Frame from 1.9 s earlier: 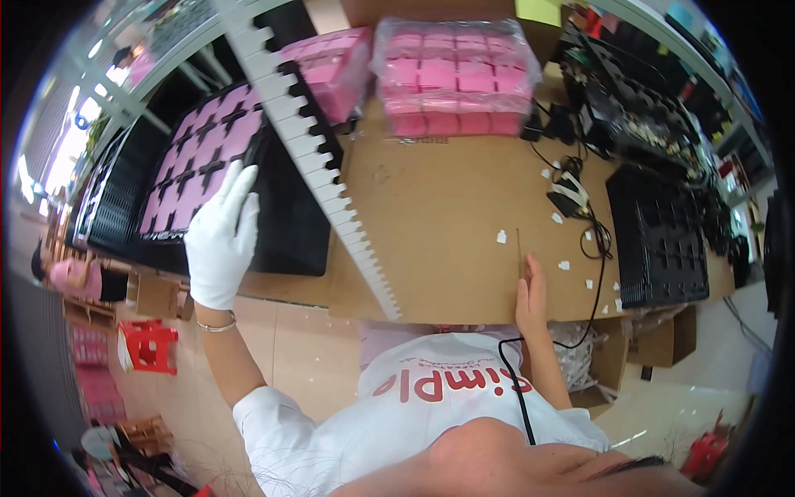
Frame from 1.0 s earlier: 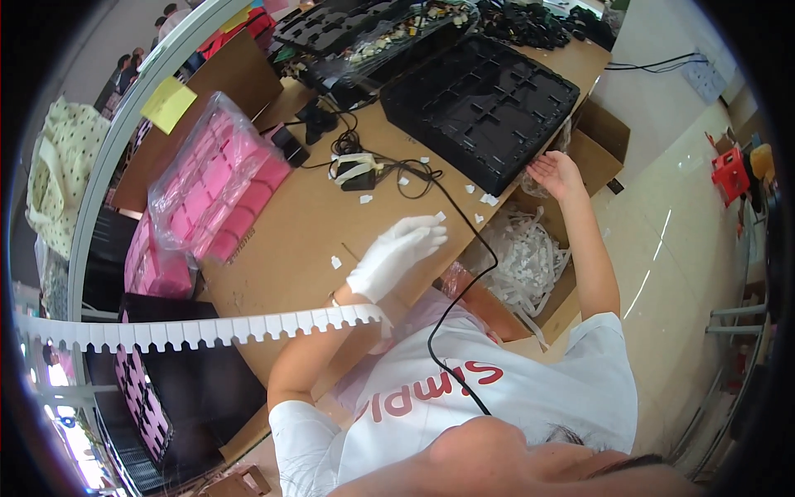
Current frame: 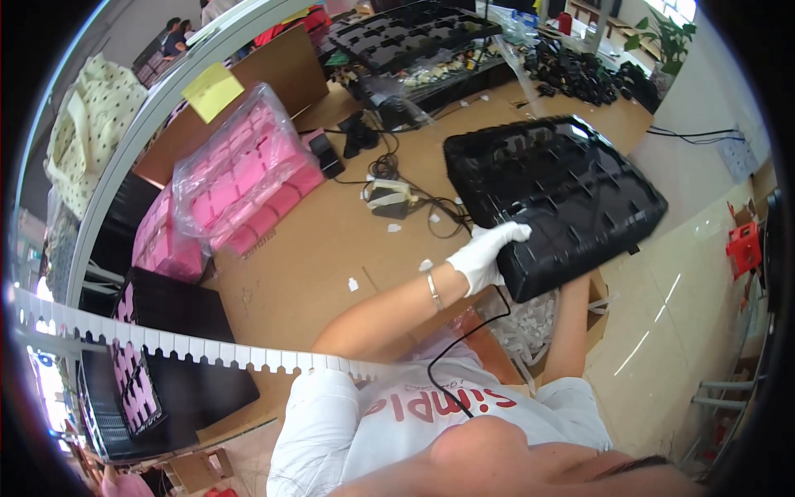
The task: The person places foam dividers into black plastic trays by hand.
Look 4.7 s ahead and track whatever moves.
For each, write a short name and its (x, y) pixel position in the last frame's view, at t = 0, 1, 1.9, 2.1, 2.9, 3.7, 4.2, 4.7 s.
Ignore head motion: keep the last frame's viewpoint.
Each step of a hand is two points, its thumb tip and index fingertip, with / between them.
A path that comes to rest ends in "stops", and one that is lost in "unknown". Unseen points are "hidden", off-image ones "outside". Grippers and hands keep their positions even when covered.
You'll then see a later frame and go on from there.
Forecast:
stack of black plastic trays: (556, 201) (314, 293) (318, 286) stops
black plastic tray: (562, 196) (314, 289) stops
long white strip of adhesive tabs: (193, 348) (193, 348) (193, 348) (167, 422) (194, 348) (173, 407) (178, 383) (177, 364)
small white adhesive tab: hidden hidden hidden hidden hidden hidden (283, 382) (243, 277)
left hand: (525, 229)/(525, 228) (262, 373)/(266, 366) (175, 318)/(169, 304) (169, 308)/(164, 296) (225, 361)/(257, 338) (231, 440)/(247, 432) (266, 373)/(270, 369) (256, 352)/(261, 351)
right hand: (572, 217)/(565, 201) (413, 199)/(399, 205) (317, 410)/(294, 389) (328, 441)/(309, 421) (309, 389)/(308, 389) (296, 416)/(288, 407) (287, 382)/(289, 379) (243, 276)/(244, 268)

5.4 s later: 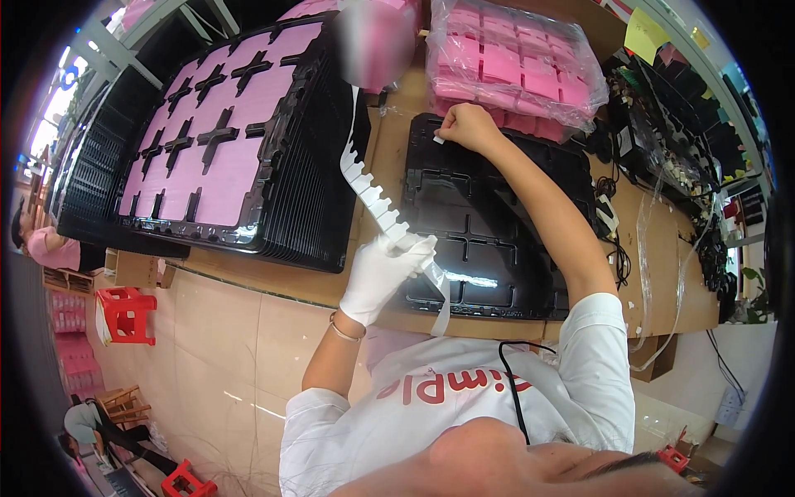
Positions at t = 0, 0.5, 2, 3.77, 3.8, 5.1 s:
long white strip of adhesive tabs: (353, 168) (329, 183) (323, 225) (368, 153) (368, 153) (429, 170)
small white adhesive tab: (439, 138) (468, 150) hidden hidden hidden hidden
left hand: (430, 245)/(426, 242) (402, 235)/(389, 230) (390, 262)/(384, 264) (429, 234)/(425, 229) (429, 234)/(425, 229) (475, 256)/(471, 256)
right hand: (441, 133)/(446, 130) (472, 137)/(460, 135) (426, 268)/(431, 261) (560, 159)/(565, 161) (560, 159)/(565, 161) (566, 282)/(571, 278)

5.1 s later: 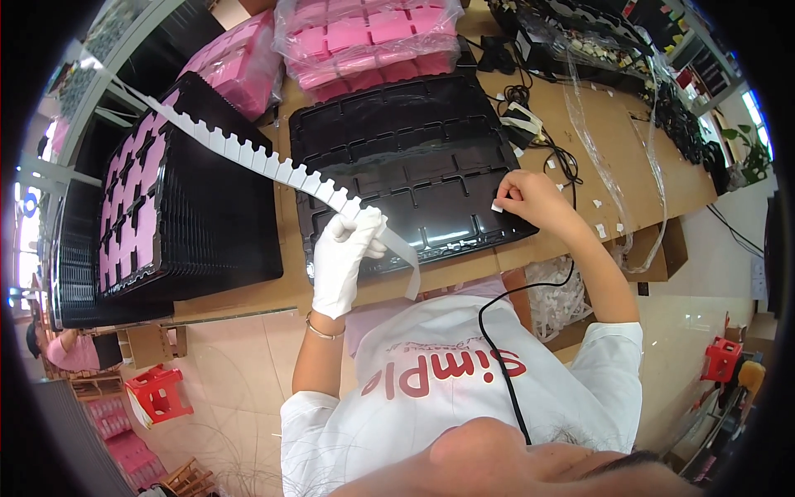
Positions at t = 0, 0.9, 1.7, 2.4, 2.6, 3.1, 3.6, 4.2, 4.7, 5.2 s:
pink foam divider sheet: hidden hidden hidden (366, 29) (365, 31) (362, 32) (362, 27) (368, 36) (389, 98) (404, 166)
long white strip of adhesive tabs: (261, 162) (258, 167) (220, 187) (191, 147) stops
small white adhesive tab: (497, 206) (538, 218) hidden hidden hidden hidden hidden hidden hidden hidden
left hand: (371, 214)/(372, 216) (366, 234)/(365, 228) (283, 256)/(285, 245) (371, 86)/(359, 86) (367, 89)/(358, 86) (364, 88)/(360, 83) (366, 82)/(362, 79) (300, 61)/(303, 61) (314, 169)/(313, 191) (334, 233)/(318, 255)
right hand: (500, 204)/(506, 198) (551, 217)/(556, 215) (632, 270)/(639, 270) (399, 47)/(392, 31) (399, 44)/(401, 34) (399, 47)/(403, 38) (392, 16)/(398, 10) (444, 14)/(450, 12) (491, 133)/(489, 134) (498, 193)/(511, 194)

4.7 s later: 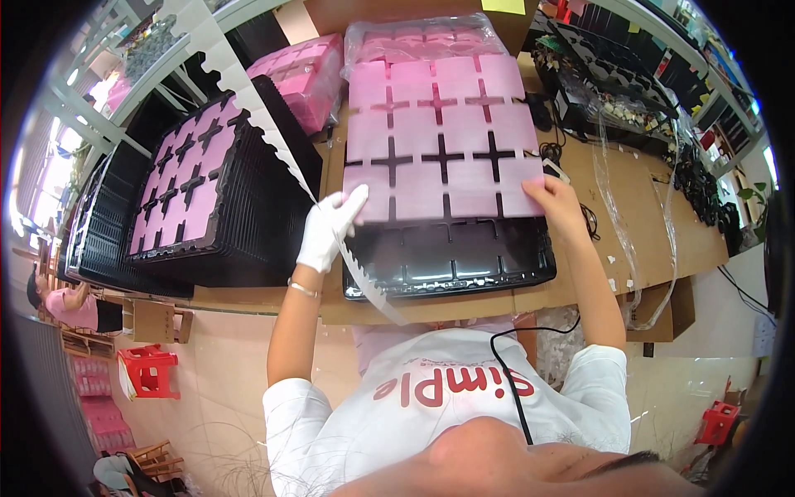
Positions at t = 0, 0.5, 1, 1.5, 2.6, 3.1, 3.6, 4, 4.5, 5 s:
black plastic tray: (447, 239) (447, 239) (447, 239) (447, 239) (440, 207) (191, 164) (184, 181) stops
pink foam divider sheet: (442, 139) (445, 203) (445, 205) (445, 207) (439, 199) (186, 154) (180, 179) stops
long white strip of adhesive tabs: (273, 137) (273, 137) (273, 137) (273, 137) (273, 137) (273, 137) (273, 137) (273, 137) (287, 207) (278, 182)
small white adhesive tab: hidden hidden hidden hidden hidden hidden hidden hidden (385, 265) (376, 192)
left hand: (365, 191)/(360, 210) (371, 252)/(351, 270) (364, 252)/(339, 272) (392, 172)/(378, 153) (352, 245)/(338, 231) (105, 224)/(106, 214) (224, 205)/(217, 175) (306, 249)/(278, 204) (372, 248)/(375, 244) (361, 229)/(357, 229)
right hand: (526, 184)/(524, 185) (524, 241)/(535, 242) (529, 237)/(545, 241) (487, 159)/(486, 142) (562, 255)/(560, 212) (575, 246)/(568, 208) (551, 245)/(544, 211) (514, 239)/(508, 218) (396, 277)/(397, 265) (385, 190)/(387, 186)

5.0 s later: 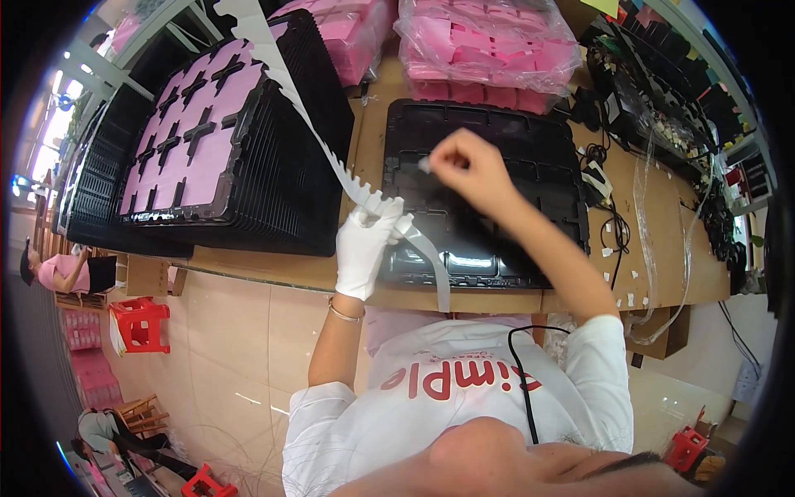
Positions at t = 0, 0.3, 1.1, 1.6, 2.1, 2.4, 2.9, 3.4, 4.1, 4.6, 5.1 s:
long white strip of adhesive tabs: (317, 137) (359, 121) (339, 126) (341, 166) (328, 173) (334, 169) (311, 174) (364, 158) (318, 142) (306, 146) (319, 131)
small white adhesive tab: (425, 164) (421, 123) (420, 127) hidden hidden hidden hidden hidden hidden hidden hidden
small white adhesive tab: hidden hidden hidden (401, 235) (414, 251) (415, 250) (448, 234) hidden hidden hidden hidden
small white adhesive tab: hidden hidden hidden hidden hidden hidden hidden (419, 235) (550, 140) (546, 138) (561, 155)
left hand: (403, 202)/(395, 201) (414, 206)/(404, 199) (408, 208)/(401, 205) (399, 217)/(393, 213) (377, 232)/(367, 247) (379, 233)/(373, 241) (388, 232)/(384, 233) (417, 210)/(413, 216) (413, 207)/(406, 210) (412, 206)/(405, 212) (425, 211)/(416, 214)
right hand: (436, 164)/(438, 160) (422, 118)/(425, 114) (428, 126)/(430, 127) (411, 237)/(417, 232) (416, 246)/(423, 239) (417, 245)/(423, 237) (435, 227)/(426, 222) (427, 240)/(430, 237) (551, 134)/(554, 134) (546, 133)/(553, 133) (564, 144)/(561, 146)

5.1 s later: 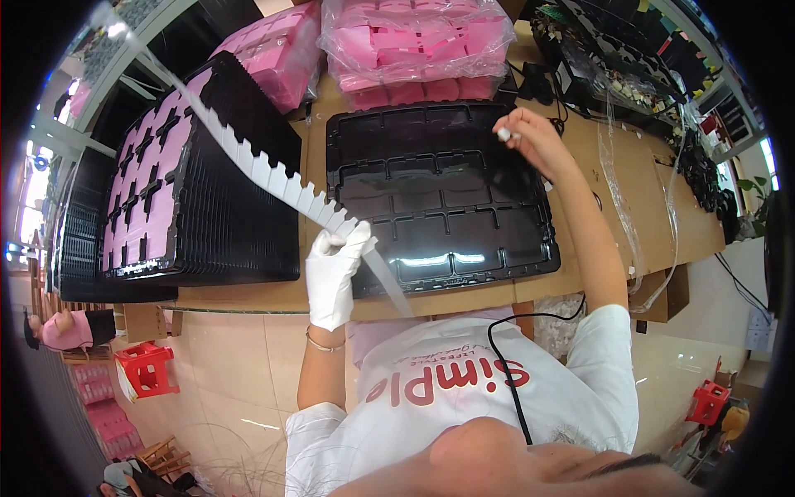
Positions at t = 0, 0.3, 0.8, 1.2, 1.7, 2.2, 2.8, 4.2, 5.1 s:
pink foam divider sheet: (416, 40) (416, 40) (416, 40) (416, 40) (416, 40) (416, 40) (416, 40) (451, 100) (439, 187)
long white strip of adhesive tabs: (255, 168) (324, 169) (292, 183) (287, 186) (292, 194) (239, 142) stops
small white adhesive tab: hidden (415, 242) (521, 240) (522, 235) (525, 260) hidden hidden hidden hidden
left hand: (363, 225)/(356, 229) (408, 224)/(400, 229) (387, 238)/(379, 246) (384, 240)/(375, 249) (381, 242)/(374, 248) (390, 338)/(383, 328) (340, 153)/(344, 155) (398, 128)/(394, 123) (367, 233)/(331, 204)
right hand: (506, 122)/(503, 125) (423, 236)/(423, 229) (518, 235)/(523, 232) (524, 230)/(532, 227) (539, 256)/(545, 254) (600, 324)/(605, 320) (530, 63)/(521, 50) (555, 112)/(544, 108) (525, 221)/(535, 199)

